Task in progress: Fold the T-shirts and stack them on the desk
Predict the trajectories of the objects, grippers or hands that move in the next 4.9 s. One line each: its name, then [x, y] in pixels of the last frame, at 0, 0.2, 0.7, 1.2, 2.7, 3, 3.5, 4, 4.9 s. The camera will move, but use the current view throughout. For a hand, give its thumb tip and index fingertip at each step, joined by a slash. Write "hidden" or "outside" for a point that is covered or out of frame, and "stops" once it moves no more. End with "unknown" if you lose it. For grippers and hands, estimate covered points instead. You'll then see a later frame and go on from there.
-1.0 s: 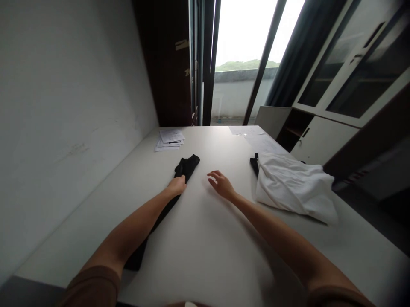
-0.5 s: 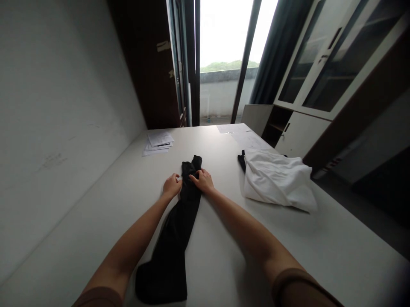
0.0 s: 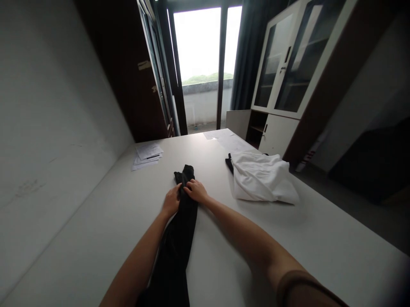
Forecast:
black T-shirt with logo: [177, 237] [179, 237] [177, 236] [177, 205] [169, 209] [175, 219] [185, 215] [189, 222] [189, 226]
left hand: [184, 196]/[183, 184] [185, 199]/[181, 181] [175, 196]/[177, 192] [151, 190]/[153, 187] [157, 192]/[162, 192] [181, 201]/[184, 202] [207, 235]/[210, 229] [236, 259]/[238, 253] [182, 200]/[182, 193]
right hand: [184, 187]/[188, 190] [182, 192]/[186, 192] [189, 180]/[193, 185] [203, 174]/[204, 179] [190, 187]/[194, 190] [186, 191]/[184, 193] [185, 193]/[187, 189] [193, 188]/[193, 188] [187, 190]/[193, 188]

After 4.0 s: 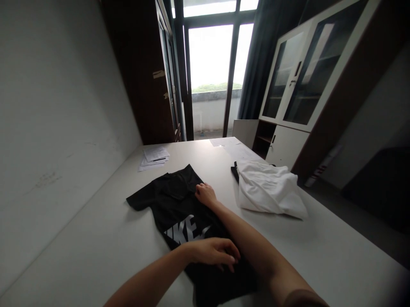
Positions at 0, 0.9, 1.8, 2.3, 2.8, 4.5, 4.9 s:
black T-shirt with logo: [191, 226] [191, 230] [192, 229] [191, 229] [190, 228] [181, 226] [181, 226]
left hand: [239, 267]/[240, 262] [185, 203]/[186, 196] [181, 201]/[178, 192] [182, 202]/[180, 193] [179, 201]/[176, 193] [217, 258]/[221, 230] [213, 248]/[218, 230]
right hand: [197, 192]/[197, 193] [191, 193]/[197, 192] [185, 201]/[184, 193] [182, 195]/[183, 188] [197, 179]/[197, 175] unknown

